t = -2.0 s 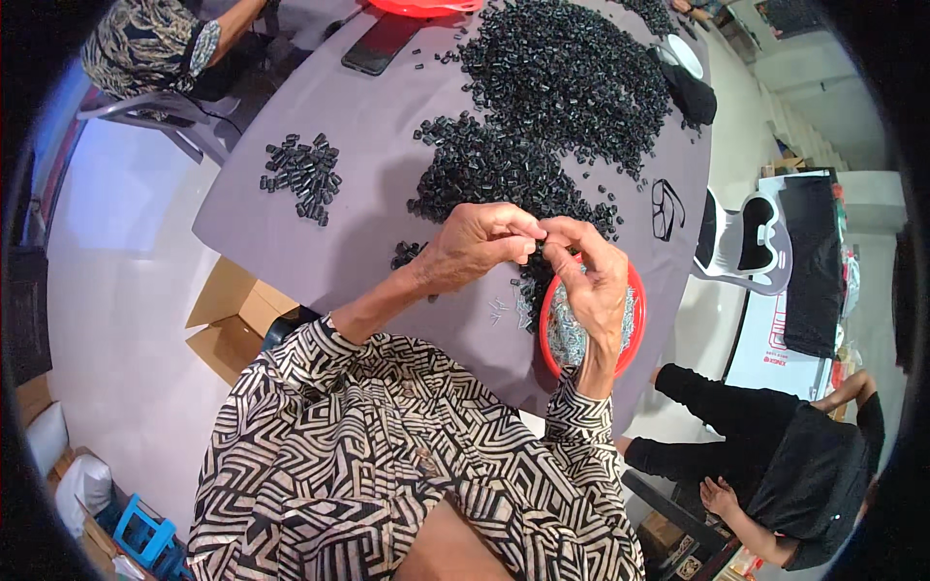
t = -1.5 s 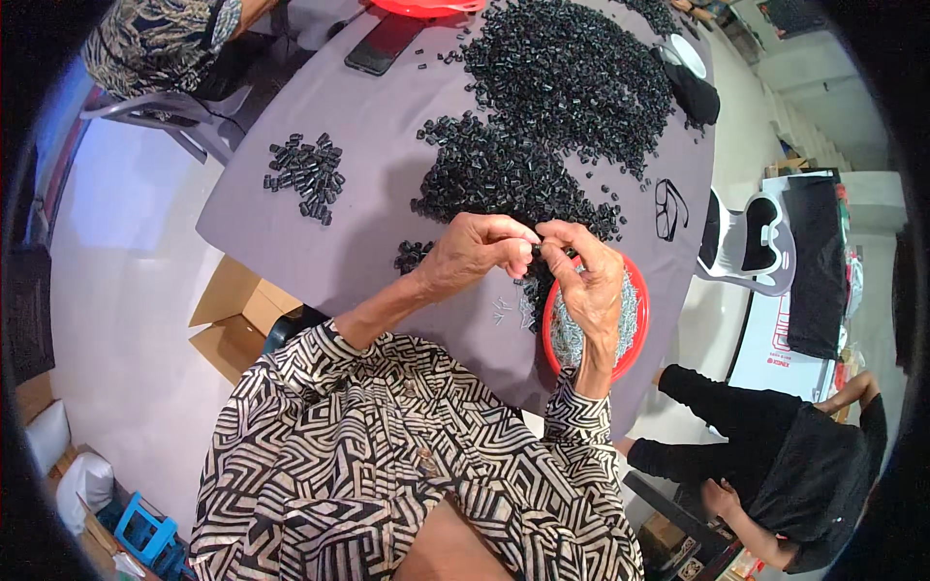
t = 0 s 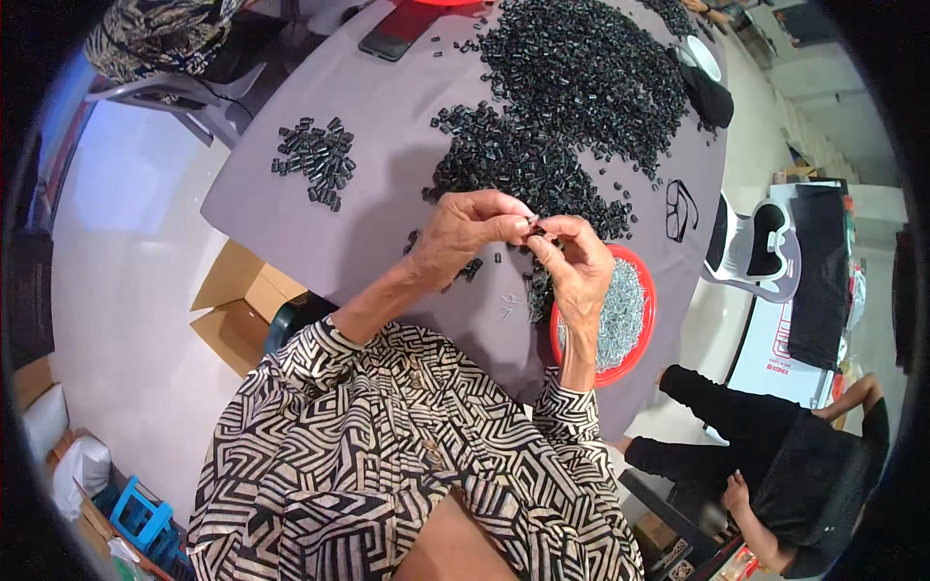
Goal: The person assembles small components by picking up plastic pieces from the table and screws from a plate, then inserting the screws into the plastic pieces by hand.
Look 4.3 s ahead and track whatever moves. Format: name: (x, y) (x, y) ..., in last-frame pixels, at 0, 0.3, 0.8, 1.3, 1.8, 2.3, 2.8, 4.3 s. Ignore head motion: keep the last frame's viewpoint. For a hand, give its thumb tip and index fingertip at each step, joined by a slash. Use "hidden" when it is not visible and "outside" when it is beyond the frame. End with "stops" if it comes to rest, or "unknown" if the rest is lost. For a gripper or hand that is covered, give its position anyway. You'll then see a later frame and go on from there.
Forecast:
small black plastic piece: (536, 231) (556, 233) (576, 233) (569, 232) (571, 226) (566, 221) (554, 221) hidden
left hand: (525, 223)/(532, 226) (538, 232)/(547, 232) (554, 235)/(561, 232) (551, 234)/(560, 231) (558, 229)/(565, 227) (551, 221)/(557, 222) (541, 218)/(544, 217) (489, 270)/(488, 278)
right hand: (533, 242)/(542, 229) (550, 244)/(564, 227) (581, 241)/(585, 226) (574, 238)/(577, 221) (574, 230)/(575, 216) (569, 224)/(568, 209) (553, 233)/(565, 206) (484, 281)/(496, 280)

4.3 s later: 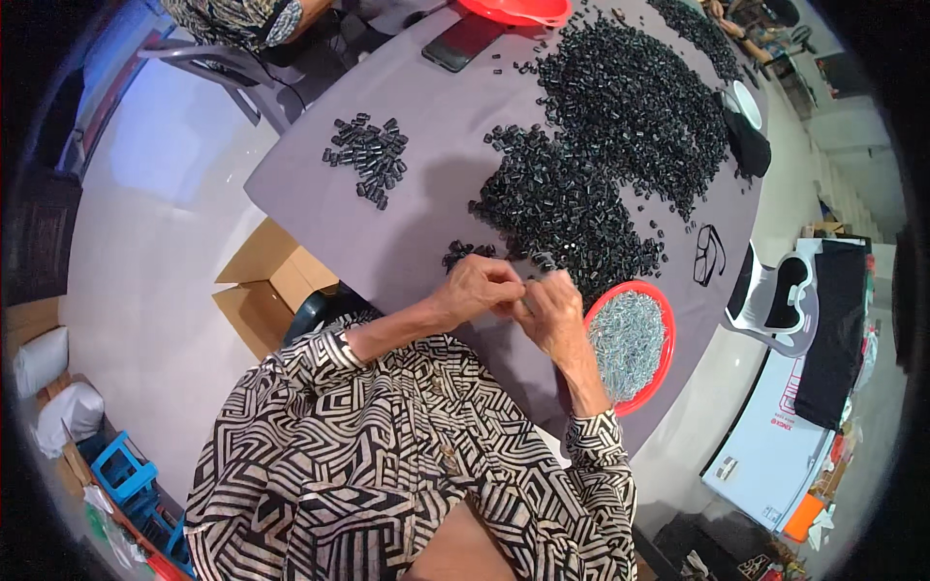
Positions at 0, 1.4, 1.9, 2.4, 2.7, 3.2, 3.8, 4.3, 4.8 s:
small black plastic piece: hidden (482, 226) (477, 211) (476, 218) (509, 229) (581, 249) (605, 264) (597, 260) hidden
left hand: (522, 289)/(520, 297) (473, 232)/(479, 223) (471, 215)/(479, 206) (471, 214)/(480, 208) (501, 222)/(509, 219) (569, 245)/(578, 241) (594, 261)/(602, 258) (588, 257)/(594, 253) (580, 247)/(584, 247)
right hand: (516, 300)/(528, 300) (542, 273)/(542, 265) (560, 287)/(560, 278) (564, 281)/(562, 271) (551, 271)/(552, 268) (623, 263)/(622, 258) (623, 266)/(621, 263) (607, 260)/(608, 255) (595, 246)/(593, 241)

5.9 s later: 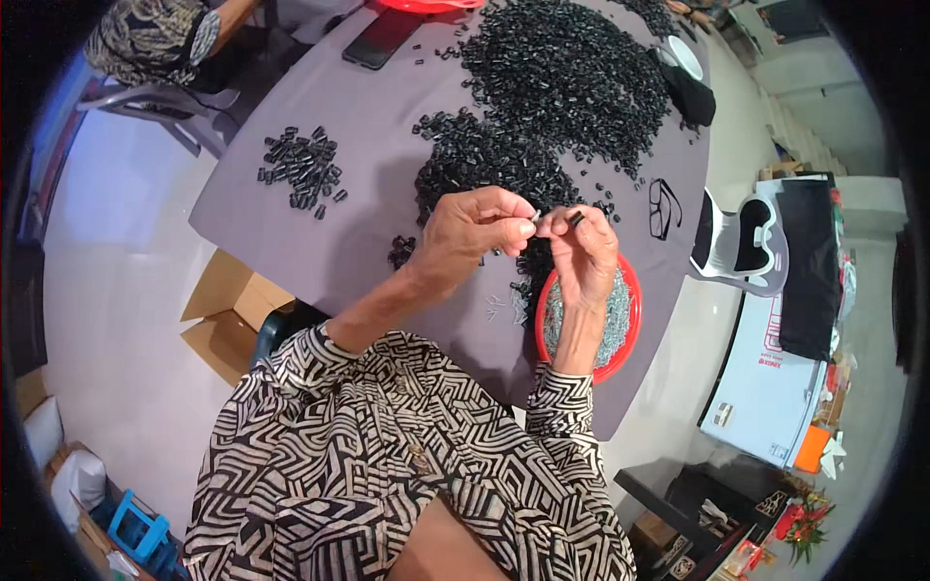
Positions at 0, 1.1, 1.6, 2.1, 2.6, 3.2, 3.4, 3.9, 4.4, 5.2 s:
small black plastic piece: (533, 222) (562, 237) (555, 232) (555, 229) (547, 222) (546, 217) (543, 221) (539, 222) hidden hidden
small black plastic cap: (575, 219) (573, 233) (563, 231) (561, 228) (552, 222) (551, 216) (547, 219) (543, 220) hidden hidden
left hand: (527, 226)/(533, 219) (550, 246)/(556, 235) (545, 238)/(552, 224) (540, 236)/(549, 222) (542, 228)/(544, 220) (535, 212)/(539, 214) (538, 209)/(543, 216) (535, 208)/(542, 224) (534, 219)/(538, 233) (504, 237)/(505, 255)
right hand: (586, 226)/(569, 214) (580, 241)/(580, 222) (567, 239)/(570, 225) (564, 233)/(568, 221) (559, 230)/(560, 219) (533, 232)/(555, 206) (534, 234)/(554, 210) (529, 233)/(548, 215) (528, 235)/(540, 223) (493, 259)/(506, 243)

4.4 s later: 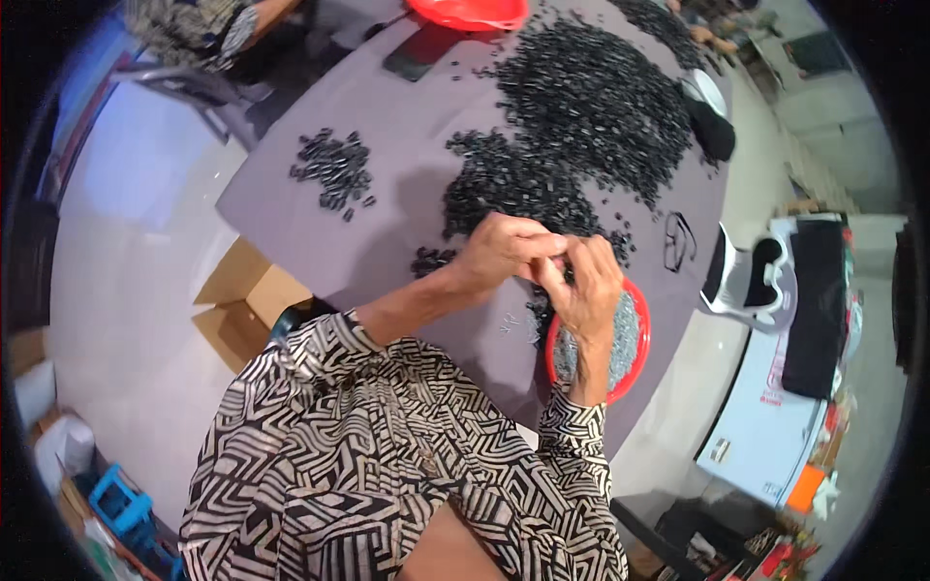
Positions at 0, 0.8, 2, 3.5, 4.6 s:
left hand: (557, 243)/(559, 257) (527, 257)/(526, 275) (423, 215)/(421, 208) (500, 271)/(497, 260) (493, 258)/(486, 258)
right hand: (549, 258)/(562, 247) (514, 277)/(528, 264) (505, 294)/(518, 268) (512, 269)/(513, 263) (540, 276)/(541, 271)

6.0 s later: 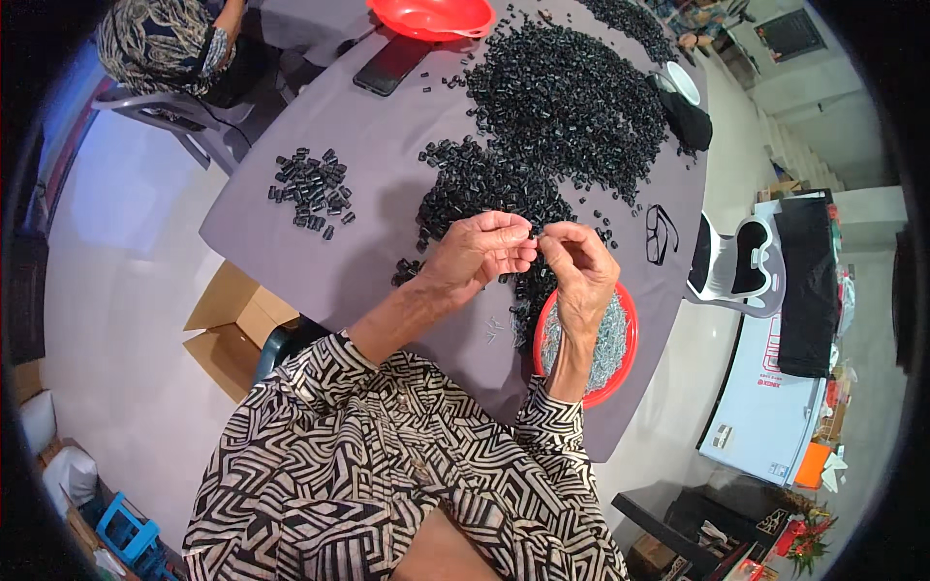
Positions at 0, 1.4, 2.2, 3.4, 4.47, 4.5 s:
small black plastic piece: (530, 234) (544, 240) (536, 231) (485, 207) (563, 242) (564, 244)
small silver screw: (538, 235) (555, 239) (540, 228) (489, 204) (571, 240) (573, 241)
left hand: (517, 227)/(524, 225) (533, 245)/(536, 236) (529, 233)/(533, 225) (479, 216)/(483, 209) (554, 253)/(562, 241) (554, 255)/(563, 242)
right hand: (547, 241)/(550, 231) (570, 242)/(572, 226) (550, 233)/(546, 223) (461, 282)/(458, 278) (598, 254)/(588, 238) (613, 250)/(595, 234)

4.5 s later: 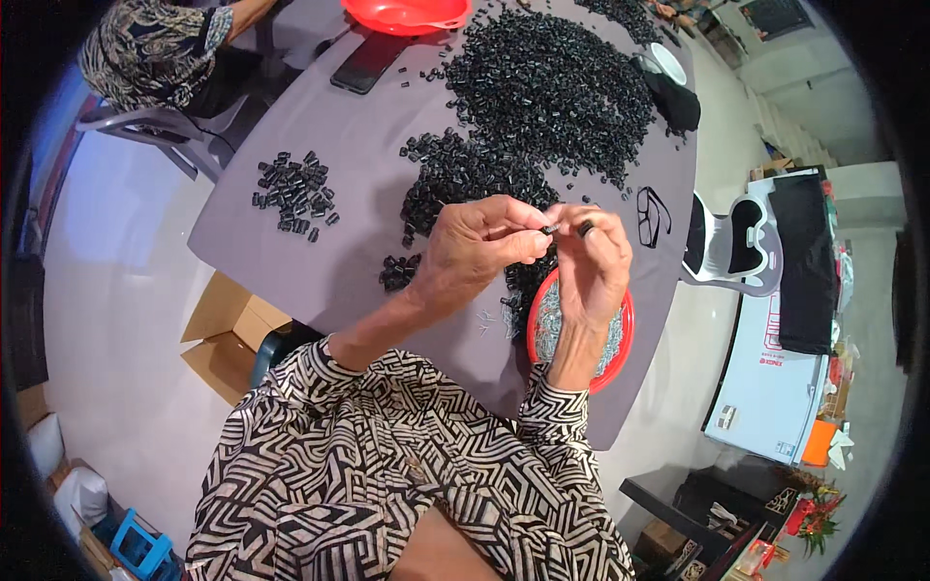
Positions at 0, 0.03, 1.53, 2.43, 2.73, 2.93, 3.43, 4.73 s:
small black plastic piece: (548, 229) (549, 231) (548, 220) (515, 227) (515, 228) (512, 228) hidden hidden
small black plastic cap: (584, 228) (587, 224) (555, 216) (521, 225) (520, 226) hidden hidden hidden
left hand: (539, 242)/(547, 228) (540, 243)/(548, 229) (541, 226)/(550, 217) (516, 210)/(522, 226) (514, 215)/(518, 228) (508, 216)/(513, 230) (485, 245)/(490, 257) (322, 203)/(314, 201)
right hand: (585, 240)/(574, 224) (600, 235)/(582, 220) (563, 221)/(563, 208) (518, 237)/(530, 213) (509, 237)/(526, 218) (503, 238)/(515, 219) (483, 261)/(488, 244) (431, 304)/(434, 275)

